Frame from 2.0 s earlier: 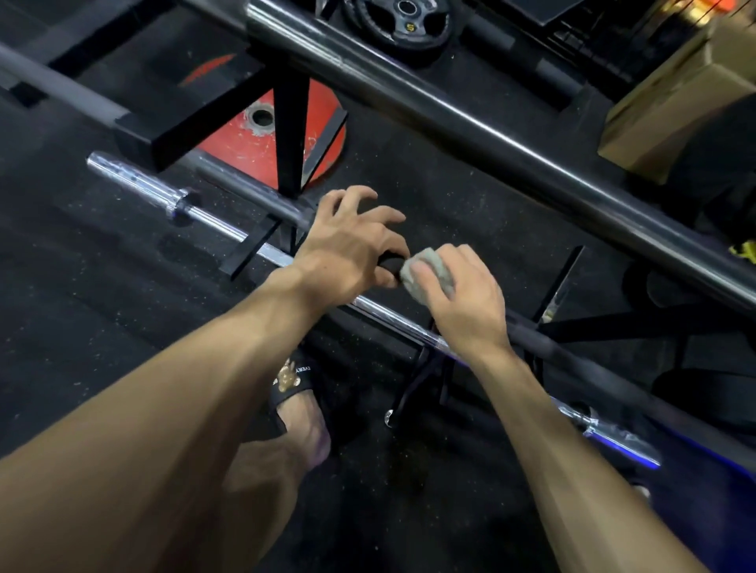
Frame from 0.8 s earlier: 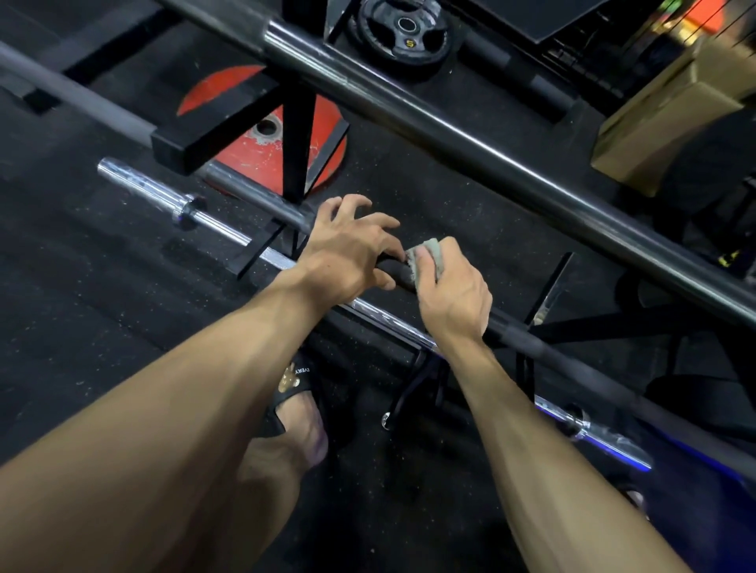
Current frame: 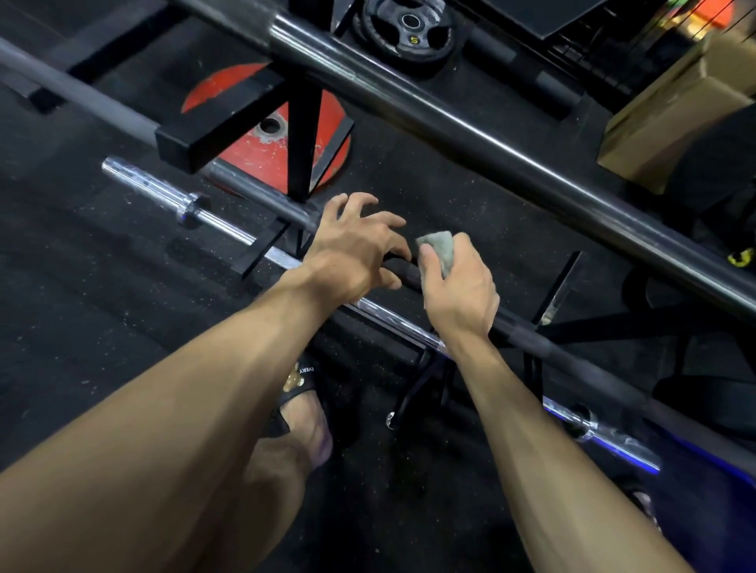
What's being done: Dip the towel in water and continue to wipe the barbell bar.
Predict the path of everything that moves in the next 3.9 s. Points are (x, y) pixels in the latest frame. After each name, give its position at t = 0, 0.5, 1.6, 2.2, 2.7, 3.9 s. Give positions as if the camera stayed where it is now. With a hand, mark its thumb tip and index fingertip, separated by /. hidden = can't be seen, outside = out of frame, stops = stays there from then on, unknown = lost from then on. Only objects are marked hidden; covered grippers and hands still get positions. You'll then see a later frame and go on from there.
small grey-green towel: (438, 250) (446, 255) (410, 247) (407, 263) (389, 377) (324, 434)
left hand: (402, 281)/(410, 253) (402, 282)/(410, 255) (392, 270)/(393, 224) (383, 269)/(380, 208) (368, 321)/(387, 353) (296, 398)/(281, 396)
right hand: (428, 246)/(439, 263) (440, 241)/(449, 259) (410, 249)/(413, 256) (403, 250)/(399, 271) (429, 345)/(395, 325) (321, 472)/(330, 409)

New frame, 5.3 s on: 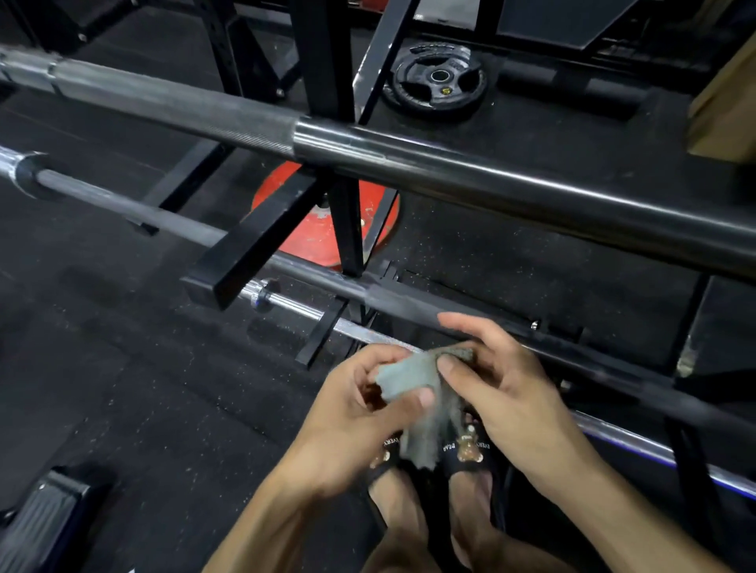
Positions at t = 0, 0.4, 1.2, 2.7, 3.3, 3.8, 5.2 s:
small grey-green towel: (424, 396) (429, 386) (390, 292) (414, 310) (470, 326) (354, 303) hidden
left hand: (429, 396)/(421, 366) (408, 350)/(414, 355) (378, 291)/(375, 281) (407, 289)/(408, 276) (461, 327)/(464, 305) (352, 291)/(347, 282) unknown
right hand: (437, 365)/(436, 322) (443, 349)/(447, 350) (455, 338)/(477, 323) (476, 347)/(483, 286) (475, 350)/(492, 319) (473, 348)/(482, 323) (387, 317)/(390, 285)

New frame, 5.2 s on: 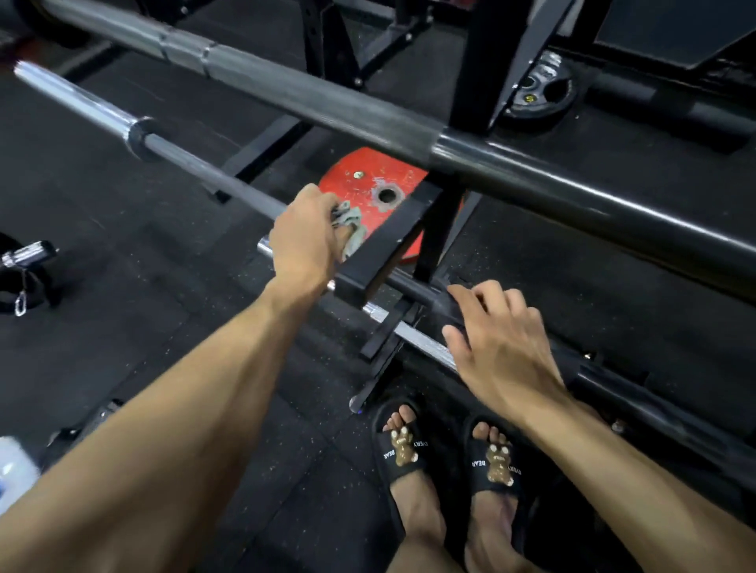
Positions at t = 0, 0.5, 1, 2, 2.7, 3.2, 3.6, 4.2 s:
small grey-green towel: hidden hidden (402, 292) (384, 283) (353, 243) (333, 242) (338, 303) (331, 267)
right hand: (451, 327)/(456, 295) (453, 325)/(452, 288) (450, 324)/(454, 292) (449, 329)/(459, 312) (445, 313)/(449, 305) (390, 318)/(390, 282) (351, 309)/(356, 289) (344, 259)/(353, 250)

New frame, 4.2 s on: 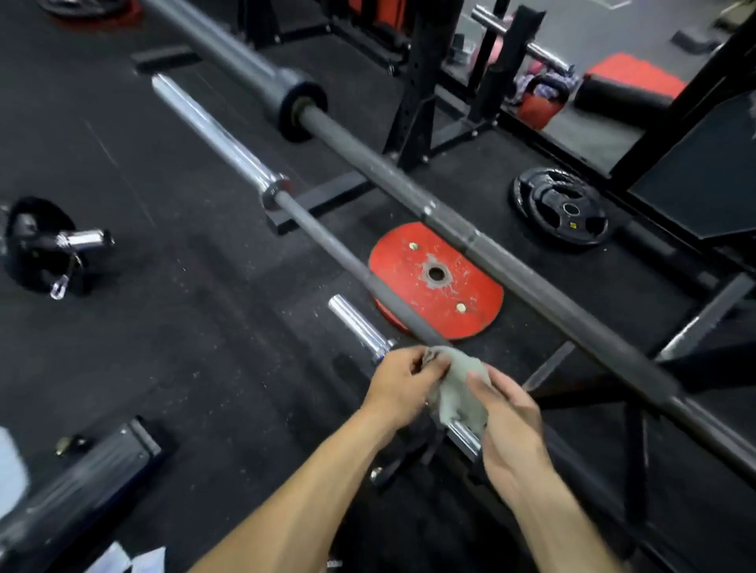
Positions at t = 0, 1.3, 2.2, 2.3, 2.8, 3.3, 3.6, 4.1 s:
small grey-green towel: (457, 385) (466, 324) (337, 251) (349, 261) (352, 260) (342, 243) (343, 256) (331, 235)
left hand: (449, 354)/(442, 376) (305, 284)/(315, 292) (298, 215)/(303, 220) (302, 217)/(304, 220) (298, 220)/(301, 219) (305, 215)/(308, 224) stops
right hand: (468, 380)/(470, 369) (443, 338)/(452, 345) (337, 244)/(346, 259) (353, 259)/(356, 278) (355, 255)/(360, 277) (351, 227)/(344, 253) (347, 247)/(352, 270) (335, 222)/(338, 251)

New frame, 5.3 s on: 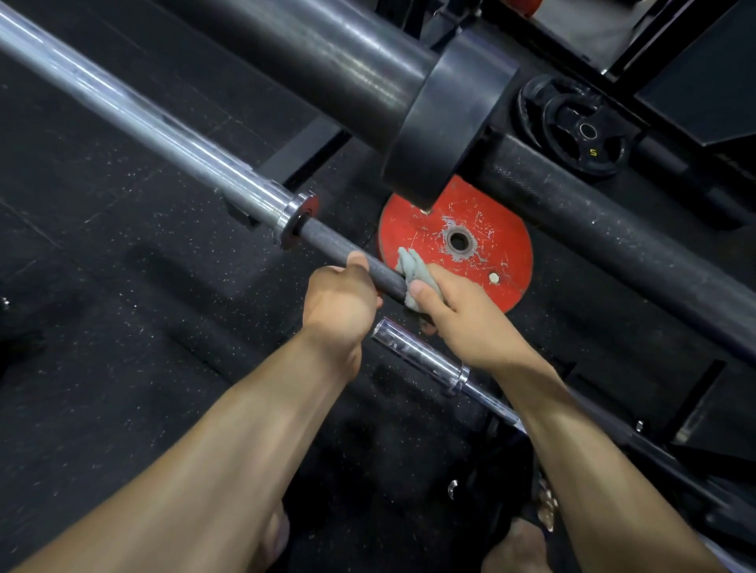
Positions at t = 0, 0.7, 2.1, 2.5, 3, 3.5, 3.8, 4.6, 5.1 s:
small grey-green towel: (415, 276) (422, 270) (396, 270) (388, 262) (402, 285) (313, 230) (394, 292) (404, 293) (358, 268)
left hand: (353, 249)/(371, 275) (354, 247)/(370, 273) (338, 245)/(368, 276) (338, 247)/(373, 277) (337, 250)/(370, 274) (309, 264)/(322, 242) (295, 259)/(308, 236) stops
right hand: (415, 283)/(417, 304) (417, 266)/(422, 297) (395, 274)/(414, 288) (384, 284)/(394, 275) (405, 295)/(395, 270) (317, 239)/(345, 208) (403, 295)/(415, 264) (424, 285)/(419, 299) (364, 268)/(377, 265)

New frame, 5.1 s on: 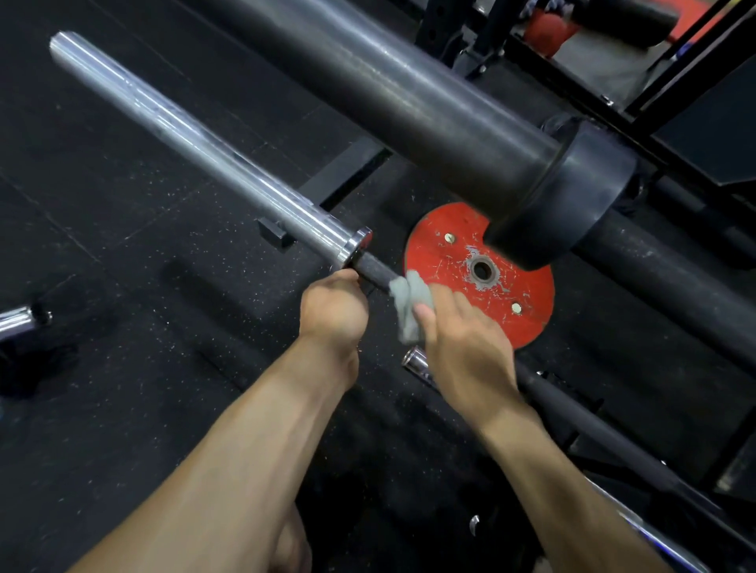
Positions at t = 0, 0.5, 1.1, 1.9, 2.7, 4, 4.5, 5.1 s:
small grey-green towel: (410, 304) (366, 252) (370, 252) (543, 377) (417, 295) (426, 308) (463, 323) (313, 469)
left hand: (351, 297)/(367, 278) (354, 279)/(374, 279) (351, 275)/(375, 273) (400, 293)/(392, 289) (369, 281)/(393, 286) (368, 279)/(384, 282) (391, 316)/(394, 292) (294, 422)/(342, 438)
right hand: (419, 305)/(426, 301) (359, 261)/(377, 261) (369, 264)/(381, 268) (557, 382)/(549, 400) (434, 292)/(427, 300) (438, 315)/(436, 296) (475, 327)/(464, 342) (295, 448)/(283, 402)

